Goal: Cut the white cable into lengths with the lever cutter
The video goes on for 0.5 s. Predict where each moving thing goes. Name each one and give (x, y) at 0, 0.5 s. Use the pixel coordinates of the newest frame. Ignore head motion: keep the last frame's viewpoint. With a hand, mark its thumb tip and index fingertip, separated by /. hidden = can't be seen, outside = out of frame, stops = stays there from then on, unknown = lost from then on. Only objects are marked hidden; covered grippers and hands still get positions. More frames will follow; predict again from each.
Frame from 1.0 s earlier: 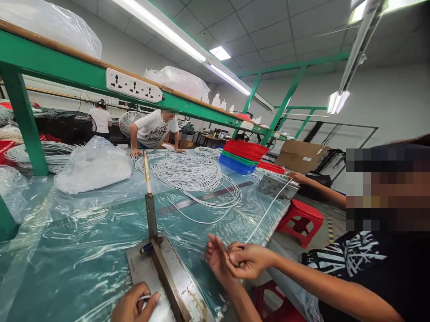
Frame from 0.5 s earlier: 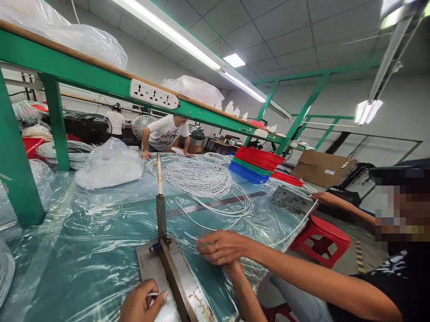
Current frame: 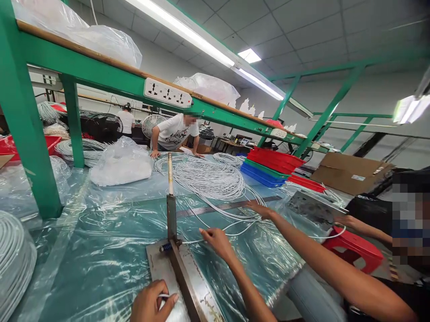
right hand: (199, 229)/(202, 243) (189, 231)/(185, 233)

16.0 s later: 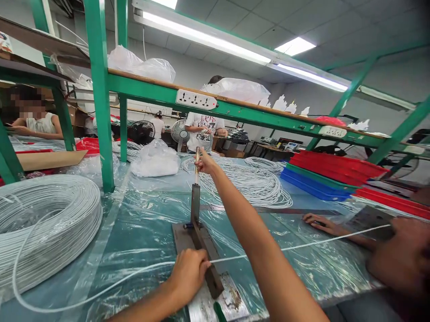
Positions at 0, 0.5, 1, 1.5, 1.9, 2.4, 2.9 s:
lever cutter's blade arm with handle: (196, 182) (228, 213) (241, 264) (241, 269) (241, 270) (233, 290) (226, 207)
left hand: (206, 263)/(207, 269) (209, 260)/(201, 268) (207, 261)/(200, 267) (207, 257)/(199, 264) (206, 255)/(199, 261) (206, 255)/(198, 261) (203, 255)/(193, 266)
right hand: (203, 147)/(194, 158) (257, 192)/(256, 205) (280, 321)/(255, 297) (254, 307)/(270, 321) (252, 312)/outside outside (269, 175)/(235, 187)

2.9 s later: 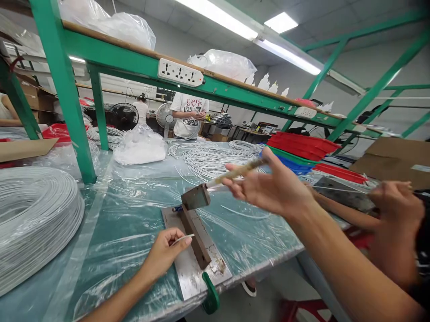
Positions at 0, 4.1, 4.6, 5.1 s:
lever cutter's blade arm with handle: (214, 188) (181, 168) stops
long white cable: (173, 242) (132, 242) (159, 252) (186, 236)
right hand: (255, 151)/(223, 167) (126, 236)/(109, 240) (89, 270)/(83, 313) (153, 276)/(148, 287)

